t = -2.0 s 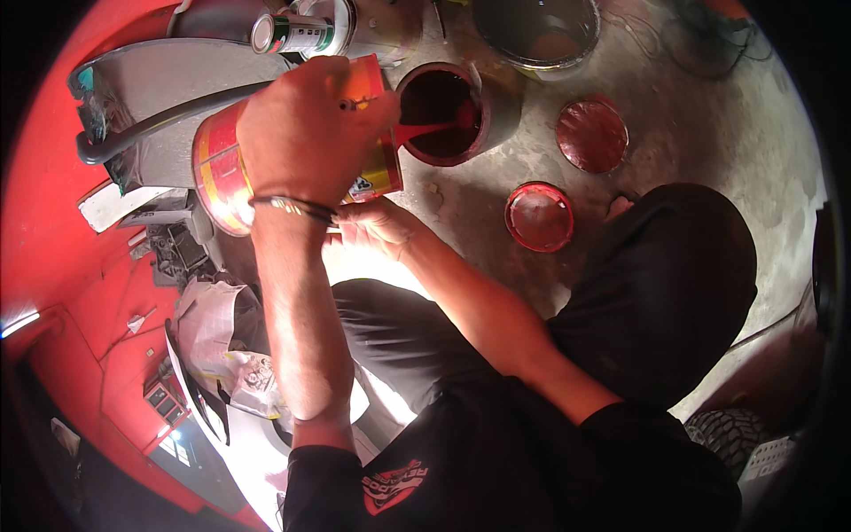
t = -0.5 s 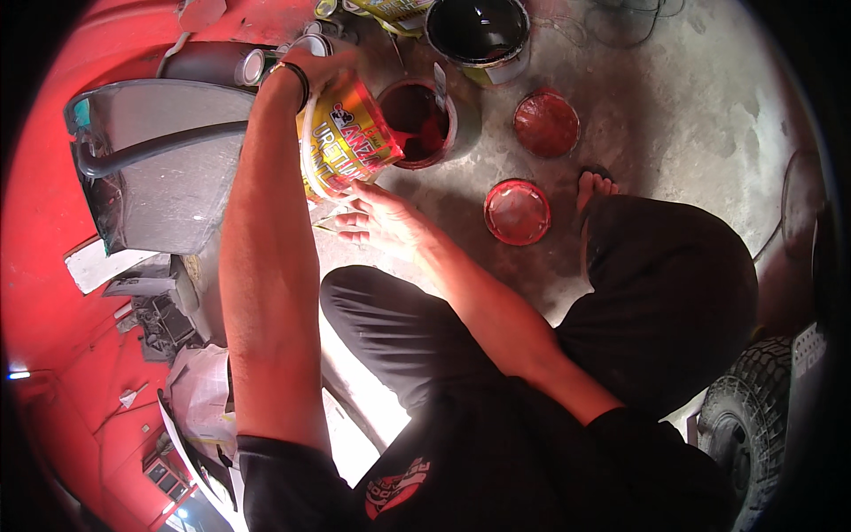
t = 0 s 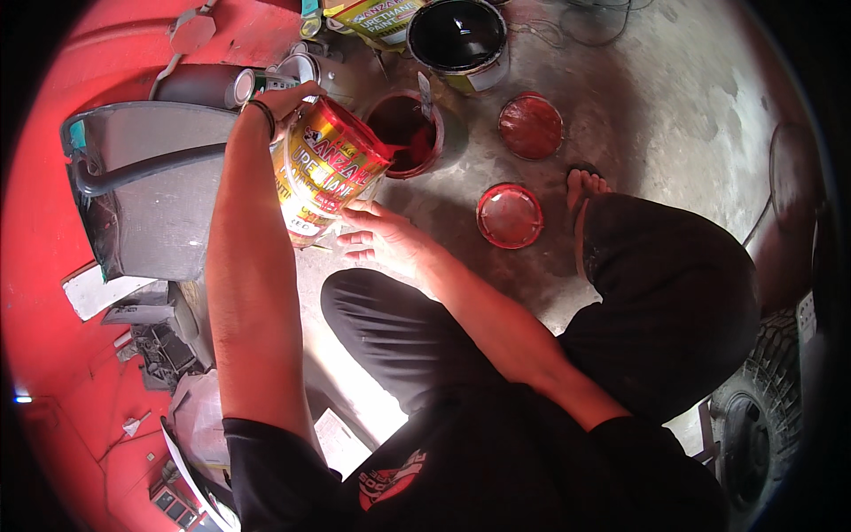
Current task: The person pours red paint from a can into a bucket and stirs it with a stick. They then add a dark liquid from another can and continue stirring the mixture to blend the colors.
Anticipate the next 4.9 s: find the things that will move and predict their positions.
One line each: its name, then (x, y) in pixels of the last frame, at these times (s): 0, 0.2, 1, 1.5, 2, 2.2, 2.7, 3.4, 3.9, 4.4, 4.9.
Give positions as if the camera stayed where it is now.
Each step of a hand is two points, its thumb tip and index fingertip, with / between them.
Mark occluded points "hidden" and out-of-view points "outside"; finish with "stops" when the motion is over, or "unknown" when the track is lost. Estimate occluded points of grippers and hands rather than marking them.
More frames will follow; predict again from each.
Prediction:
yellow-labelled can of red paint: (326, 169) (326, 169) (321, 169) (339, 173) (341, 183) (340, 183) (338, 183) (333, 188) (330, 190) (360, 201) (372, 202)
flat metal stirring stick: (425, 100) (425, 100) (425, 100) (425, 100) (431, 108) (428, 116) (407, 119) stops
left hand: (326, 90)/(310, 102) (322, 92)/(308, 106) (320, 92)/(308, 105) (322, 108)/(317, 124) (320, 122)/(314, 141) (319, 126)/(315, 145) (321, 125)/(317, 145) (308, 137)/(308, 156) (313, 145)/(315, 162) (326, 191)/(338, 187) (339, 194)/(352, 194)
right hand: (347, 210)/(338, 207) (344, 213)/(335, 207) (341, 216)/(335, 209) (368, 241)/(381, 221) (445, 85)/(472, 68) (433, 76)/(468, 52) (482, 63)/(489, 26) (504, 207)/(483, 161) (531, 275)/(526, 240) (516, 251)/(495, 216) (504, 240)/(480, 203)

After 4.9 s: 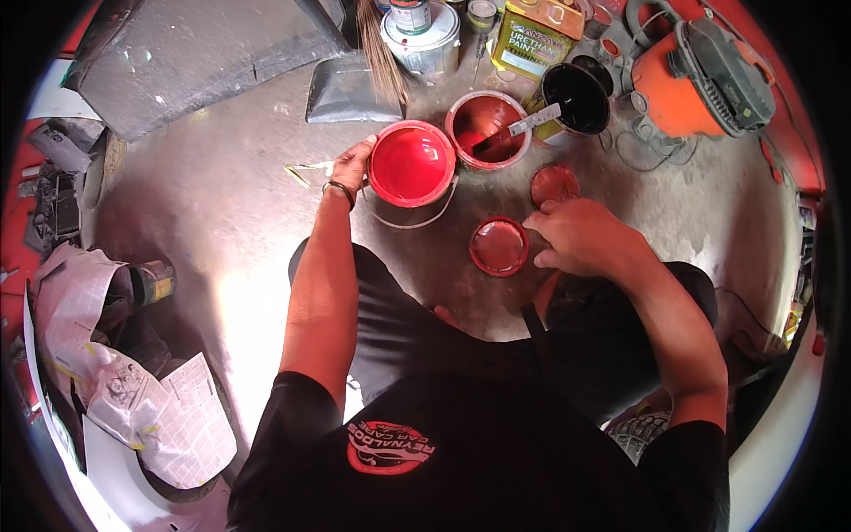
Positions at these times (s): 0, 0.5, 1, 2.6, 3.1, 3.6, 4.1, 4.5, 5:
yellow rectangular paint thinner can: (536, 37) (536, 37) (536, 37) outside (526, 232) (481, 199) (484, 173) (482, 171) (489, 166)
left hand: (370, 138)/(377, 147) (349, 163)/(362, 177) (372, 178)/(350, 180) (539, 154)/(444, 38) (532, 269)/(511, 199) (464, 214)/(499, 191) (460, 194)/(505, 174) (458, 191)/(505, 169) (469, 188)/(502, 170)
right hand: (545, 262)/(534, 225) (551, 230)/(557, 209) (578, 221)/(580, 214) unknown

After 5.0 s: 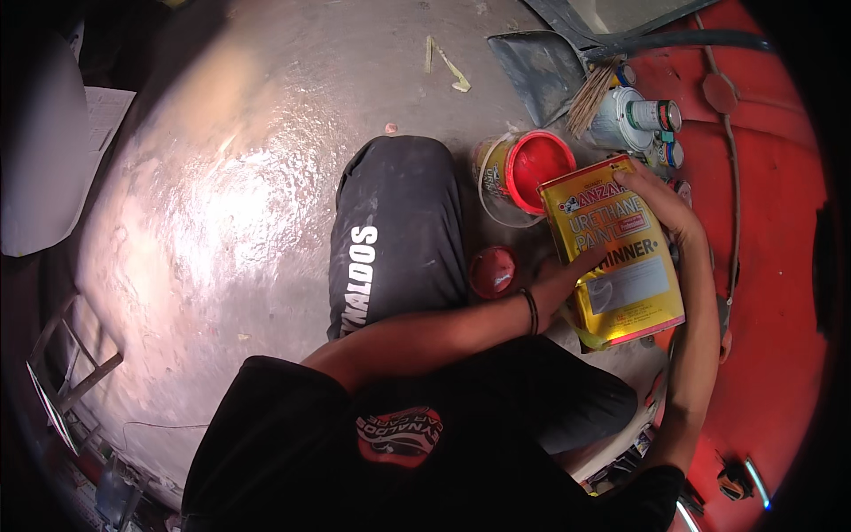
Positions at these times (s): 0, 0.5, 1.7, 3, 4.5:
flat metal stirring stick: (641, 250) (641, 250) (641, 250) (641, 250) (624, 234)
yellow rectangular paint thinner can: (613, 253) (605, 248) (582, 255) (712, 208) (647, 196)
left hand: (597, 251)/(598, 254) (587, 246)/(588, 250) (581, 264)/(578, 254) (600, 123)/(592, 106) (496, 285)/(490, 267)
right hand: (619, 171)/(613, 163) (720, 267)/(713, 247) (638, 332)/(638, 320) (725, 232)/(755, 218) (612, 235)/(613, 231)

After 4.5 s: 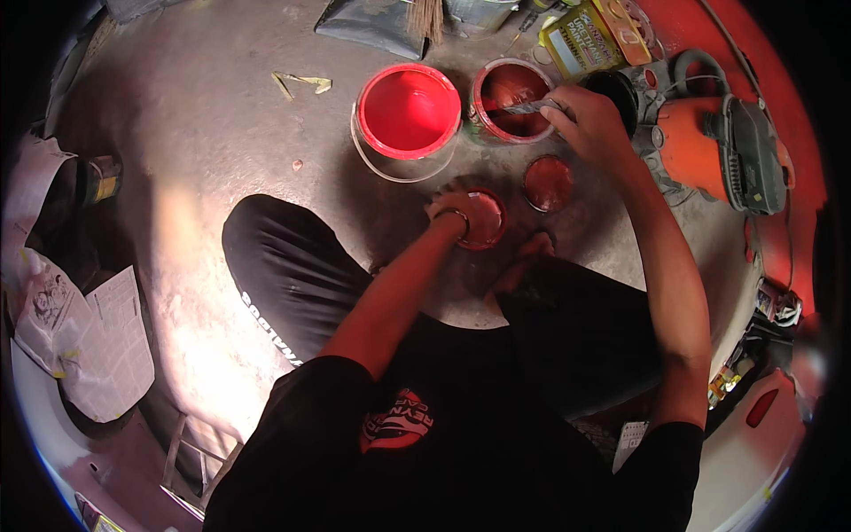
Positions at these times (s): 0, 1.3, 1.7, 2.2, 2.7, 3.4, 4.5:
flat metal stirring stick: (524, 108) (547, 95) (524, 106) (524, 104) (522, 104) (523, 101) (535, 89)
round red-rimmed paint lid: (477, 219) (479, 203) (491, 223) (403, 93) (411, 117) (411, 106) (418, 108)
left hand: (489, 231)/(479, 215) (462, 185)/(457, 183) (475, 204)/(471, 201) (410, 135)/(411, 127) (428, 173)/(425, 75) (424, 155)/(423, 64) (426, 163)/(434, 73)
right hand: (548, 112)/(551, 106) (545, 99)/(547, 96) (516, 112)/(522, 105) (527, 110)/(527, 104) (530, 108)/(530, 101) (530, 105)/(529, 101) (545, 96)/(540, 87)

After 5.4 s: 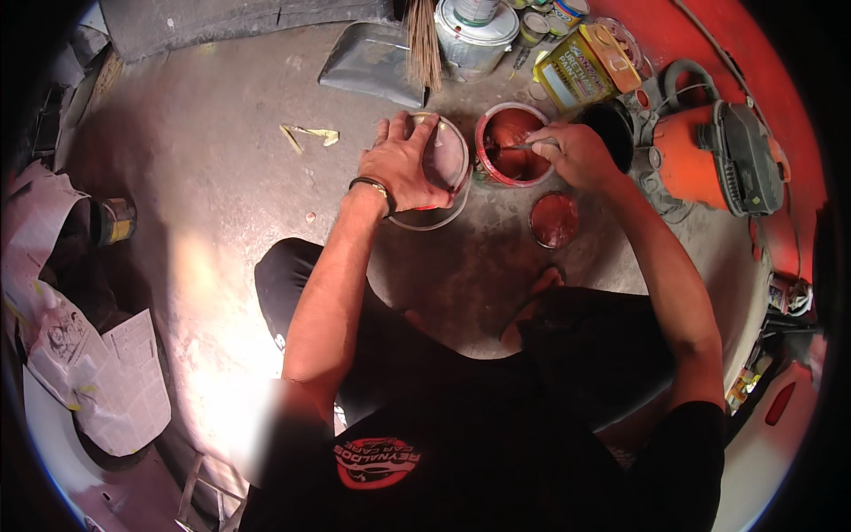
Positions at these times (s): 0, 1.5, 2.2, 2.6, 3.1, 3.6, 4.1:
mixing bucket of dark red paint: (513, 145) (513, 145) (513, 145) (513, 145) (541, 187) (528, 188) (525, 185)
flat metal stirring stick: (527, 145) (523, 165) (533, 168) (531, 192) (544, 226) (555, 185) (554, 206)
left hand: (444, 201)/(434, 113) (442, 214)/(440, 133) (424, 205)/(444, 140) (486, 183)/(475, 168) (528, 157)/(526, 141) (507, 172)/(501, 152) (499, 180)/(489, 157)
right hand: (540, 148)/(534, 141) (535, 155)/(531, 149) (547, 172)/(540, 163) (557, 209)/(547, 195) (564, 249)/(554, 238) (573, 202)/(566, 190) (566, 208)/(558, 201)

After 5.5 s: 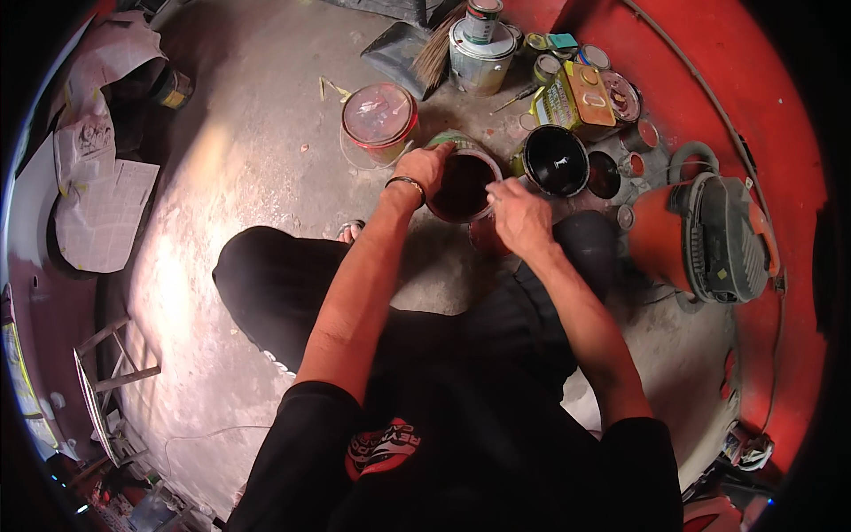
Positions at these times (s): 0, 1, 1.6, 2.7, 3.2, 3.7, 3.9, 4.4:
flat metal stirring stick: (489, 194) (481, 179) (478, 185) (484, 187) (497, 176) (518, 179) (539, 177) (541, 175)
left hand: (441, 163)/(448, 146) (448, 145)/(453, 129) (448, 142)/(453, 127) (446, 143)/(453, 128) (449, 142)/(456, 128) (449, 141)/(456, 128) (450, 141)/(457, 126) (458, 143)/(466, 128)
right hand: (493, 198)/(490, 190) (498, 177)/(494, 169) (501, 183)/(498, 176) (500, 185)/(497, 177) (505, 184)/(504, 174) (541, 182)/(538, 180) (596, 194)/(589, 189) (600, 191)/(590, 186)

